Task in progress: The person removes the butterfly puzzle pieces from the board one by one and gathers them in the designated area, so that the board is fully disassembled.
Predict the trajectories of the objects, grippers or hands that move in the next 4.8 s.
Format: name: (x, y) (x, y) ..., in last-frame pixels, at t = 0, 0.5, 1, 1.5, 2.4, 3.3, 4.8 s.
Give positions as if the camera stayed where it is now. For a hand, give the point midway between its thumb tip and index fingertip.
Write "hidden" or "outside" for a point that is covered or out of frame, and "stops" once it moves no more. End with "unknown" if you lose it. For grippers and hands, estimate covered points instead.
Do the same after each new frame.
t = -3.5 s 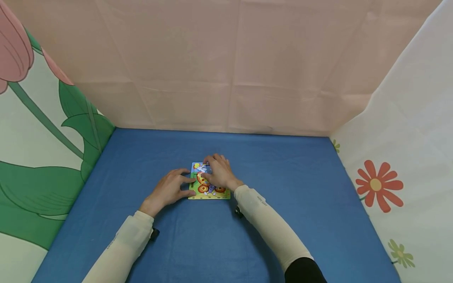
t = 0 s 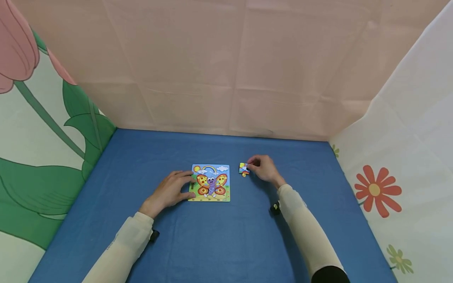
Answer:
right hand: (244, 165) (243, 166) (243, 166) (241, 163) (213, 170) (203, 173) (205, 171)

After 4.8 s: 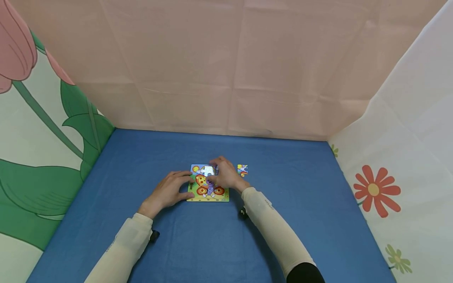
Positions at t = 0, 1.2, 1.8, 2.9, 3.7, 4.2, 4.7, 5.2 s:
blue rainbow puzzle piece: (208, 170) (207, 170) (209, 169) (226, 170) (254, 165) (258, 168) stops
right hand: (204, 171) (208, 168) (210, 168) (227, 169) (256, 165) (260, 167) stops

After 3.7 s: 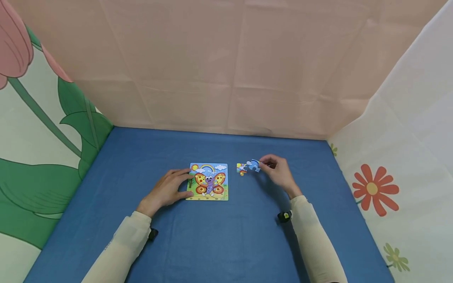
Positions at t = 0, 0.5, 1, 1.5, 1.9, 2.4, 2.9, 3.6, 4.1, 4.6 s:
right hand: (255, 164) (259, 166) (259, 167) (259, 166) (258, 166) (259, 165) (247, 166) (221, 173) (214, 174) (213, 176)

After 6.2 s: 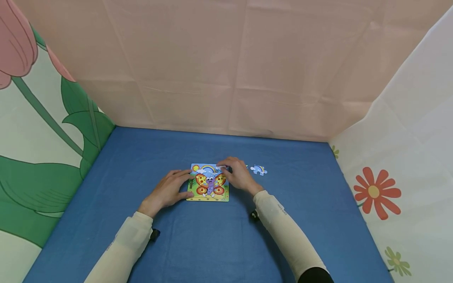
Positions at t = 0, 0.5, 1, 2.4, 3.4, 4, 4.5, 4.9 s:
puzzle piece with cloud and orange wing: (222, 169) (221, 168) (224, 168) (273, 170) stops
right hand: (216, 167) (217, 166) (223, 165) (271, 166) (274, 166) (273, 167) (274, 166) (270, 166)

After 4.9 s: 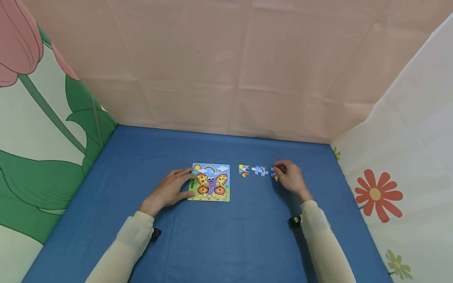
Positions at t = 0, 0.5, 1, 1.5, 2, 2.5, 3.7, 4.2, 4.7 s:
right hand: (271, 166) (243, 169) (221, 175) (203, 179) (198, 181) (197, 181) (199, 177) stops

